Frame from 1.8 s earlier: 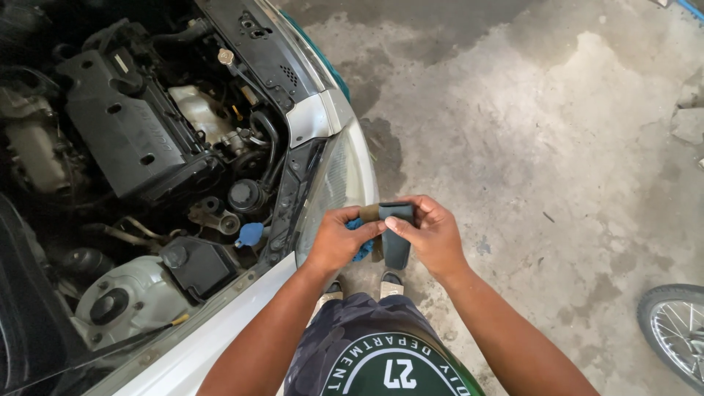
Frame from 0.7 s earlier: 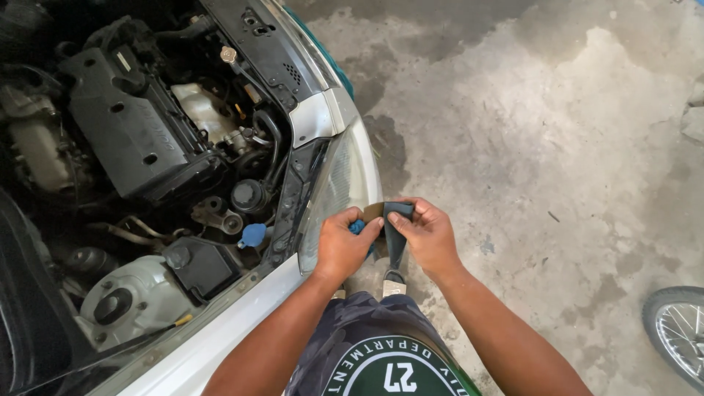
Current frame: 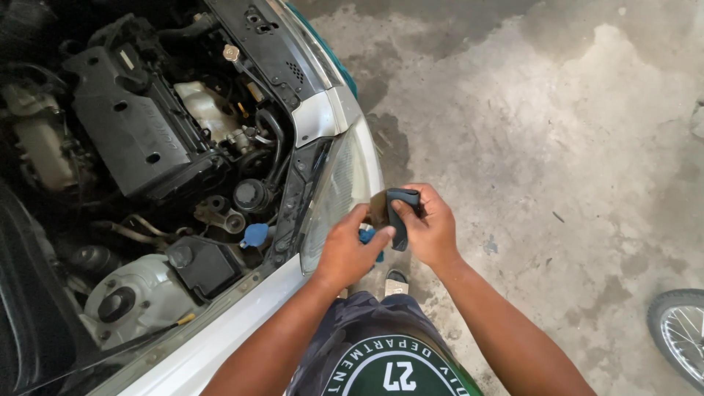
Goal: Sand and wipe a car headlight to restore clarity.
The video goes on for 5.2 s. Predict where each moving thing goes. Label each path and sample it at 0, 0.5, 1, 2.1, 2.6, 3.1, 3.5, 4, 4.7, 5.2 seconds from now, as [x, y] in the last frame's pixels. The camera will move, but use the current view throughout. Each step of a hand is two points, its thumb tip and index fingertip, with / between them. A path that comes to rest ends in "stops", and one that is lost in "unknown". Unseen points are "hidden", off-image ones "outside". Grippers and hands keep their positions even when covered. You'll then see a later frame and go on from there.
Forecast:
folded dark gray sandpaper: [397, 213] [393, 207] [399, 208] [342, 223] [329, 214] [343, 176] [342, 156] [343, 153] [343, 178] [345, 174]
small blue cloth: [368, 238] [359, 232] [387, 252] [305, 218] [311, 219] [315, 215] [321, 213] [328, 176] [330, 168] [331, 167]
left hand: [387, 229]/[378, 218] [377, 228]/[365, 212] [392, 249]/[398, 220] [317, 240]/[307, 211] [317, 224]/[309, 211] [319, 223]/[312, 210] [324, 222]/[319, 204] [331, 182]/[326, 170] [332, 174]/[326, 164] [333, 172]/[327, 164]
right hand: [396, 204]/[399, 195] [393, 198]/[400, 187] [400, 199]/[398, 187] [334, 214]/[346, 209] [325, 218]/[330, 210] [340, 178]/[342, 175] [342, 165]/[344, 158] [344, 161]/[345, 148] [340, 188]/[340, 177] [346, 178]/[347, 177]

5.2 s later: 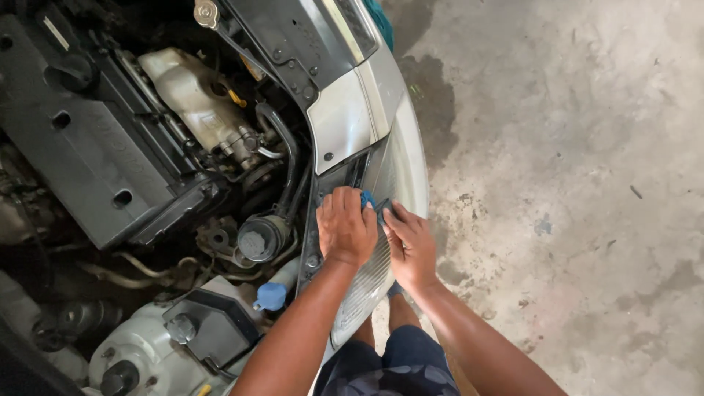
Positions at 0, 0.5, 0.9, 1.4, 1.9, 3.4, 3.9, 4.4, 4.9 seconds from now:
folded dark gray sandpaper: [385, 209] [384, 202] [392, 197] [396, 198] [399, 172] [383, 157] [390, 150] [394, 151] [398, 165]
right hand: [387, 217]/[389, 213] [385, 213]/[384, 194] [392, 212]/[390, 199] [399, 206]/[399, 191] [402, 177]/[405, 164] [388, 171]/[387, 154] [391, 161]/[391, 147] [395, 155]/[397, 142] [397, 165]/[396, 160]

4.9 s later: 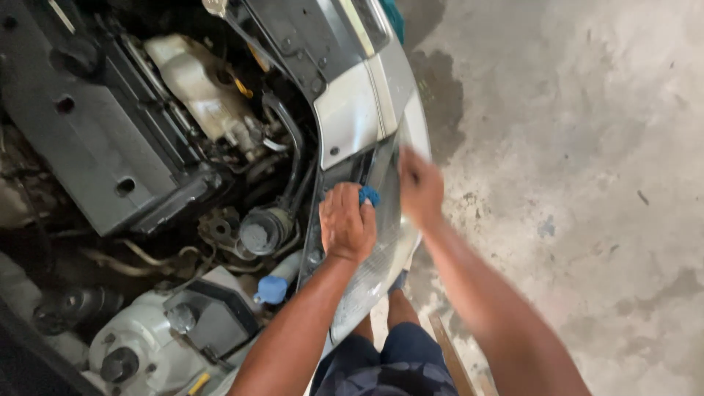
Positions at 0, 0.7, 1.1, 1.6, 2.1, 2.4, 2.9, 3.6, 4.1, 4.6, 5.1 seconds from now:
folded dark gray sandpaper: [401, 161] [398, 172] [393, 148] [386, 166] [392, 172] [374, 235] [377, 244] [392, 234] [392, 251] [386, 257] [399, 210]
small blue cloth: [367, 197] [365, 198] [365, 196] [357, 215] [355, 214] [356, 214] [359, 213] [364, 214] stops
left hand: [369, 207]/[362, 194] [365, 201]/[360, 189] [366, 203]/[360, 190] [358, 216]/[354, 204] [350, 214]/[349, 203] [351, 212]/[349, 200] [355, 212]/[352, 202] [362, 216]/[357, 203] stops
right hand: [400, 160]/[400, 155] [399, 173]/[398, 163] [397, 164]/[394, 143] [390, 176]/[388, 159] [391, 179]/[387, 166] [384, 249]/[375, 237] [374, 273]/[370, 257] [394, 248]/[389, 237] [392, 267]/[390, 256] [391, 264]/[387, 250] [402, 220]/[403, 206]

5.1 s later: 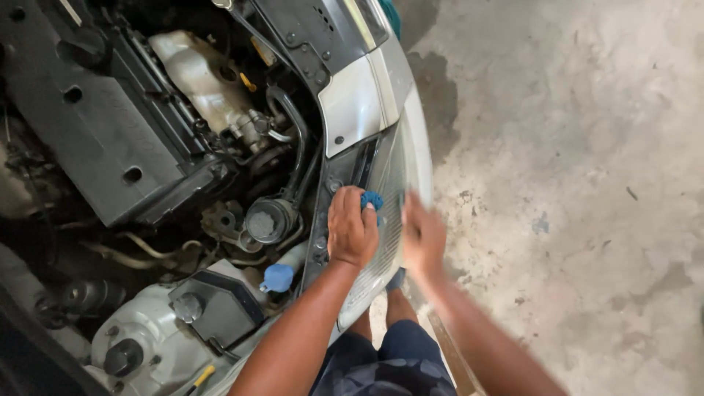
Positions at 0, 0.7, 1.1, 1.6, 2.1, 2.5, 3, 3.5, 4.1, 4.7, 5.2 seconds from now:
folded dark gray sandpaper: [403, 202] [386, 229] [388, 211] [389, 184] [406, 160] [405, 136] [407, 161] [408, 183] [399, 138] [404, 152] [402, 169]
right hand: [405, 211]/[407, 198] [387, 246]/[384, 231] [388, 229]/[386, 210] [390, 199]/[386, 183] [404, 165]/[404, 161] [407, 143]/[407, 127] [407, 163]/[408, 158] [408, 182]/[406, 177] [403, 147]/[400, 131] [406, 158]/[405, 146] [403, 173]/[407, 158]

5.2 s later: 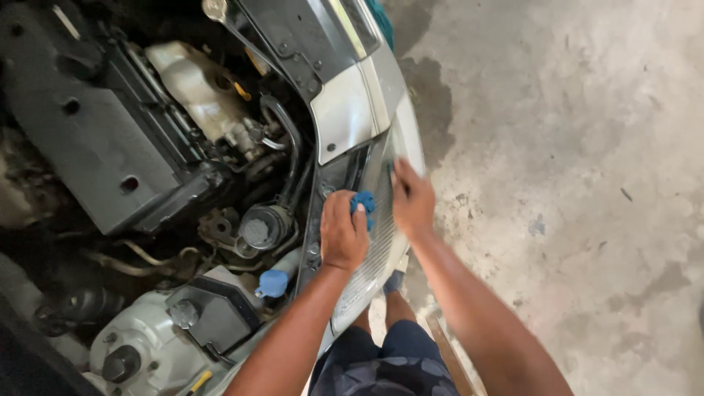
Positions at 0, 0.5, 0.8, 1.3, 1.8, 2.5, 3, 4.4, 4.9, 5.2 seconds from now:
folded dark gray sandpaper: [393, 173] [432, 245] [440, 262] [470, 275] [515, 219] [471, 158] [407, 139] [460, 208] [432, 196] [419, 271]
small blue cloth: [363, 205] [388, 165] [392, 143] [359, 264] [373, 198] [361, 215] [384, 155] [496, 194] [417, 192] [350, 191]
left hand: [359, 207]/[353, 197] [381, 208]/[404, 180] [401, 174]/[411, 155] [351, 298]/[379, 273] [395, 212]/[395, 192] [387, 236]/[367, 213] [415, 177]/[393, 150] [465, 214]/[450, 212] [438, 216]/[421, 226] [420, 265]/[412, 275]
right hand: [395, 177]/[398, 162] [432, 244]/[430, 233] [439, 253]/[437, 242] [471, 266]/[470, 251] [514, 205]/[503, 191] [464, 145]/[452, 141] [386, 135]/[374, 135] [449, 211]/[438, 212] [410, 187]/[413, 189] [340, 194]/[339, 191]

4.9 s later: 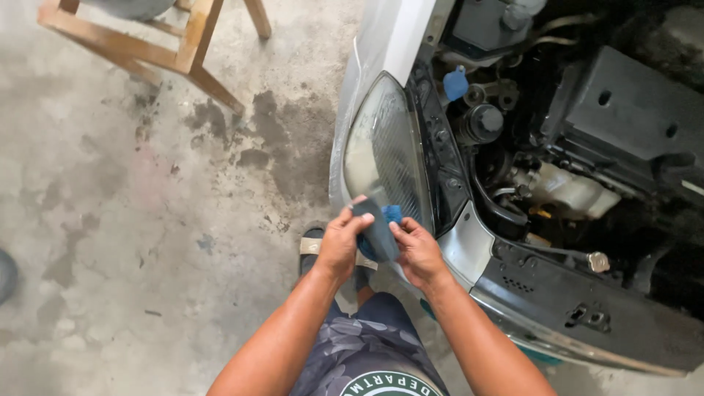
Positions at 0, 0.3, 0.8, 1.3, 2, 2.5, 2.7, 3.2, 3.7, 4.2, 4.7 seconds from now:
folded dark gray sandpaper: [375, 229] [352, 167] [385, 145] [397, 146] [383, 134] [373, 119] [380, 133] [380, 110] [376, 122] [373, 133] hidden
small blue cloth: [384, 223] [436, 193] [423, 149] [424, 146] [420, 145] [419, 146] [420, 145] [419, 144] [418, 144] [415, 137] [415, 129]
left hand: [367, 218]/[369, 201] [356, 173]/[354, 160] [398, 162]/[399, 139] [399, 161]/[401, 140] [396, 147]/[391, 129] [393, 126]/[392, 105] [394, 137]/[399, 113] [395, 123]/[401, 98] [394, 121]/[390, 100] [384, 138]/[379, 119] [389, 139]/[384, 119]
right hand: [394, 224]/[388, 223] [444, 187]/[444, 187] [413, 162]/[426, 148] [413, 161]/[426, 147] [411, 162]/[424, 141] [411, 163]/[422, 143] [410, 163]/[423, 142] [411, 161]/[423, 141] [411, 160]/[421, 140] [410, 153]/[417, 136] [409, 146]/[416, 127]

